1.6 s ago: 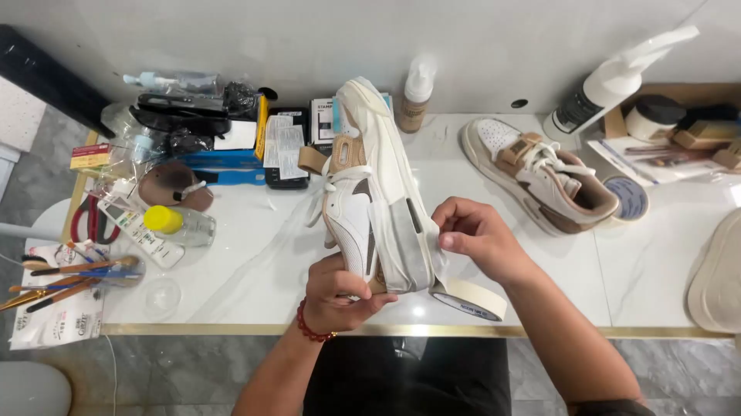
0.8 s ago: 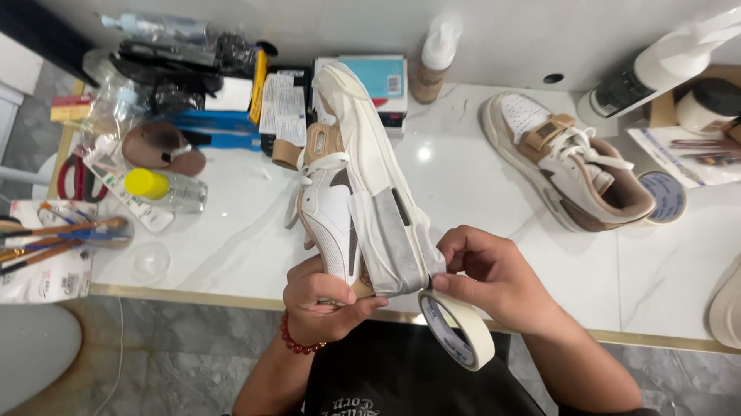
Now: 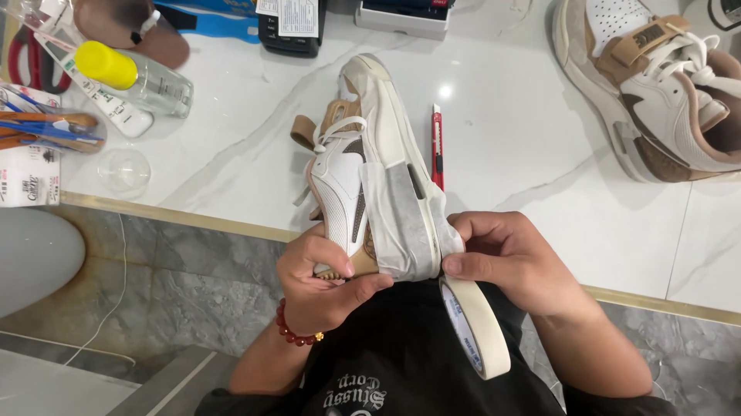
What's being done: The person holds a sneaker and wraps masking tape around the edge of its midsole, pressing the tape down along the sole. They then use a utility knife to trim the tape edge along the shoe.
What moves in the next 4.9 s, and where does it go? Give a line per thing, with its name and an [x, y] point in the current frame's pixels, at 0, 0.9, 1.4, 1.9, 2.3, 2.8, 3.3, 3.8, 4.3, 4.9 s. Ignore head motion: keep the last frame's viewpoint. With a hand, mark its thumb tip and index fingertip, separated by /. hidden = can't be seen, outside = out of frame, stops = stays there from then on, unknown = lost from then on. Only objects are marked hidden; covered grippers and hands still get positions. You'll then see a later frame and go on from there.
white and tan sneaker: [373, 183] [364, 150] [361, 146] [375, 135] [373, 132] [373, 144] [375, 148] [381, 142] stops
roll of cream masking tape: [475, 327] [429, 272] [420, 269] [456, 284] [449, 275] [453, 286] [481, 281] [469, 291] [456, 291] [475, 309]
left hand: [387, 285]/[346, 274] [377, 246]/[349, 229] [374, 243]/[354, 221] [386, 226]/[359, 213] [383, 225]/[359, 212] [377, 229]/[348, 216] [388, 235]/[361, 217] [389, 226]/[357, 216] [382, 221]/[348, 214] [380, 220]/[345, 220]
right hand: [448, 265]/[456, 268] [424, 239]/[430, 235] [423, 236]/[427, 229] [452, 232]/[457, 218] [452, 232]/[446, 188] [447, 239]/[425, 164] [454, 218]/[459, 166] [457, 228]/[469, 189] [454, 235]/[461, 214] [465, 241]/[462, 246]

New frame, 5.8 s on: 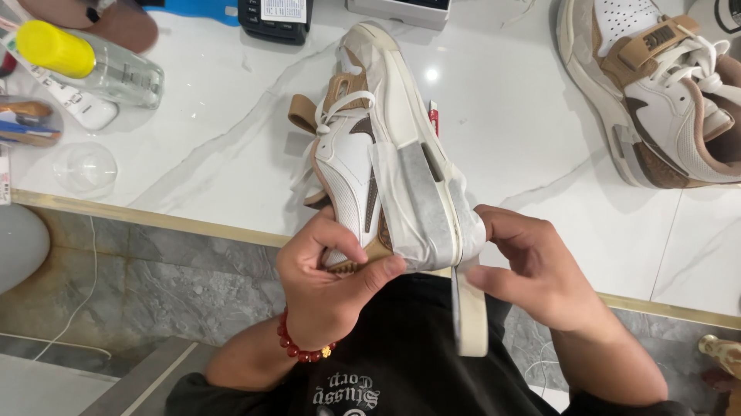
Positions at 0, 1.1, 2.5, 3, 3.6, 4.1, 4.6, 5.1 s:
white and tan sneaker: [388, 159] [388, 171] [426, 214] [642, 300] [633, 348] [551, 277] [425, 250] [320, 218]
roll of cream masking tape: [469, 312] [484, 295] [501, 375] outside outside outside outside [441, 395]
left hand: [394, 261]/[359, 258] [409, 288]/[371, 285] [419, 260]/[392, 254] [555, 360]/[536, 329] outside/[532, 386] [497, 378]/[468, 354] [396, 360]/[354, 347] [323, 327]/[283, 334]
right hand: [472, 273]/[453, 244] [468, 242]/[481, 198] [496, 313]/[516, 247] [585, 403]/[655, 381] outside/[622, 410] [537, 399]/[604, 339] [485, 354]/[482, 360] [425, 298]/[426, 330]

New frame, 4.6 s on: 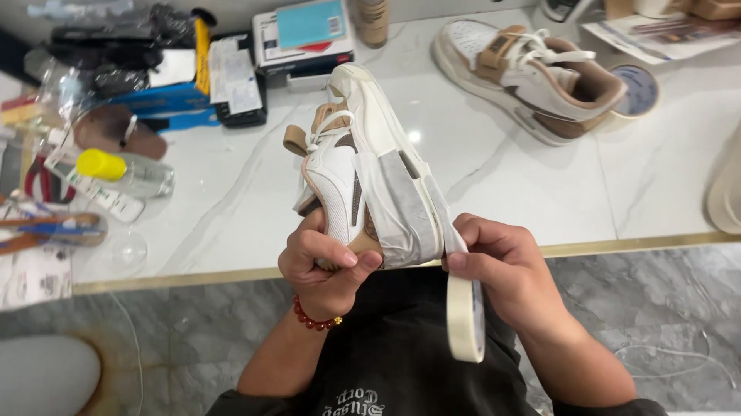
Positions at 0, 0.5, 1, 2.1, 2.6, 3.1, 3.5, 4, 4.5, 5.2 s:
white and tan sneaker: [370, 176] [306, 185] [301, 193] [297, 186] [294, 191] [294, 190] [289, 201] [298, 230] [319, 215] [312, 205]
roll of cream masking tape: [465, 317] [429, 296] [414, 291] [398, 304] [392, 296] [395, 275] [393, 292] [400, 322] [404, 315] [394, 316]
left hand: [377, 258]/[345, 258] [326, 262]/[298, 270] [313, 258]/[289, 270] [306, 252]/[281, 268] [294, 250]/[267, 264] [297, 250]/[271, 264] [280, 256]/[254, 273] [277, 284]/[250, 290] [314, 272]/[257, 224] [349, 273]/[324, 165]
right hand: [452, 257]/[453, 263] [397, 230]/[406, 255] [386, 237]/[409, 249] [388, 246]/[397, 254] [389, 253]/[386, 244] [391, 251]/[386, 242] [381, 252]/[376, 245] [380, 277]/[386, 283] [396, 258]/[421, 265] [388, 259]/[409, 259]

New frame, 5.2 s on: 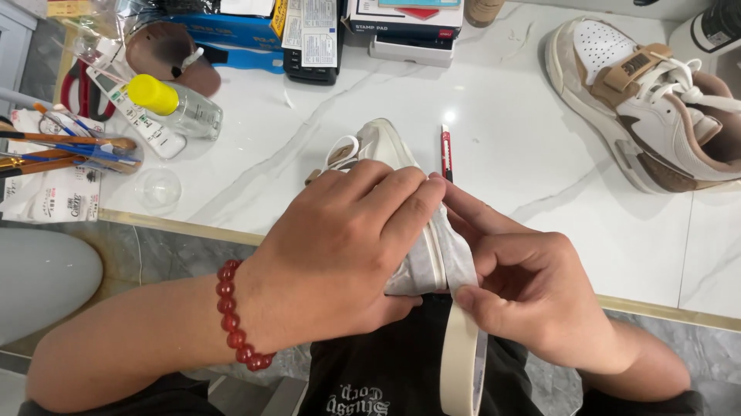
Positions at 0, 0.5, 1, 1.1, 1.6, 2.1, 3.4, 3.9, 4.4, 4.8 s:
white and tan sneaker: [399, 214] [390, 211] [391, 209] [393, 209] [393, 196] [396, 206] [384, 185] [384, 184] [376, 181] [373, 181]
roll of cream masking tape: [463, 361] [460, 357] [463, 350] [462, 348] [465, 341] [460, 338] [473, 256] [491, 276] [488, 310] [477, 311]
left hand: [420, 298]/[434, 180] [399, 301]/[422, 231] [410, 298]/[447, 221] [410, 299]/[447, 223] [414, 265]/[422, 226] [406, 294]/[441, 222] [398, 226]/[429, 182] [396, 230]/[433, 170] [391, 224]/[426, 169] [394, 235]/[419, 168]
right hand: [468, 295]/[492, 303] [461, 295]/[490, 306] [470, 284]/[480, 293] [469, 283]/[476, 289] [468, 275]/[480, 287] [469, 271]/[475, 282] [455, 216]/[461, 220] [460, 221]/[461, 221] [455, 234]/[473, 252] [450, 238]/[462, 248]

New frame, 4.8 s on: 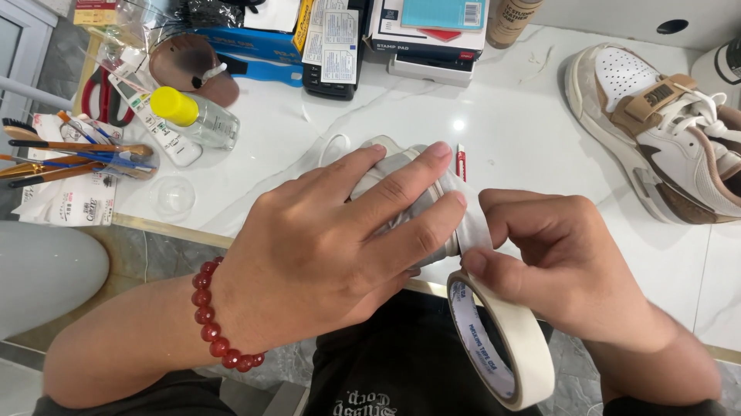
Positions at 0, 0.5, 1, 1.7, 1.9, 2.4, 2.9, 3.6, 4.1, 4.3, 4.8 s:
white and tan sneaker: [405, 206] [408, 202] [405, 205] [401, 204] [400, 205] [397, 199] [397, 201] [403, 194] [397, 171] [398, 164] [402, 148]
roll of cream masking tape: [500, 339] [491, 336] [500, 347] [499, 337] [504, 339] [491, 333] [472, 337] [460, 327] [451, 299] [448, 287] [450, 277]
left hand: [422, 259]/[456, 198] [426, 250]/[442, 213] [413, 258]/[434, 201] [415, 252]/[436, 210] [412, 259]/[423, 214] [405, 252]/[445, 196] [410, 251]/[443, 207] [414, 240]/[443, 227] [403, 203]/[424, 197] [405, 192]/[438, 173] [402, 179]/[429, 169]
right hand: [475, 262]/[487, 273] [466, 255]/[477, 270] [472, 270]/[491, 291] [472, 261]/[477, 274] [473, 260]/[482, 275] [467, 251]/[479, 270] [463, 256]/[490, 274] [457, 253]/[460, 253] [451, 225]/[446, 224] [453, 221]/[449, 218] [460, 210]/[447, 198]

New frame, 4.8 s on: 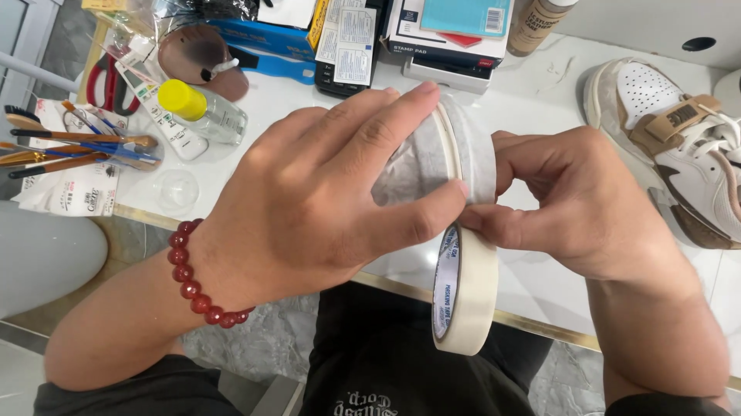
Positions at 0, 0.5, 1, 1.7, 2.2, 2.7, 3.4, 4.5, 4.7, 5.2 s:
white and tan sneaker: [426, 159] [421, 157] [413, 157] [397, 158] [386, 141] [393, 145] [385, 134] [396, 124] [384, 116] [360, 94]
roll of cream masking tape: [464, 289] [463, 299] [456, 290] [448, 276] [413, 245] [459, 258] [432, 254] [440, 249] [440, 240] [430, 203]
left hand: [423, 190]/[454, 183] [430, 195]/[456, 175] [426, 207]/[444, 197] [405, 194]/[445, 187] [401, 178]/[435, 152] [386, 206]/[432, 156] [391, 190]/[424, 152] [405, 183]/[433, 164] [388, 158]/[431, 148] [366, 122]/[415, 112]
right hand: [477, 222]/[465, 208] [470, 228]/[469, 223] [473, 226]/[482, 223] [454, 216]/[456, 208] [460, 215]/[454, 202] [459, 199]/[465, 200] [451, 195]/[460, 196] [442, 180]/[448, 177] [442, 175]/[444, 168] [467, 153]/[445, 138]

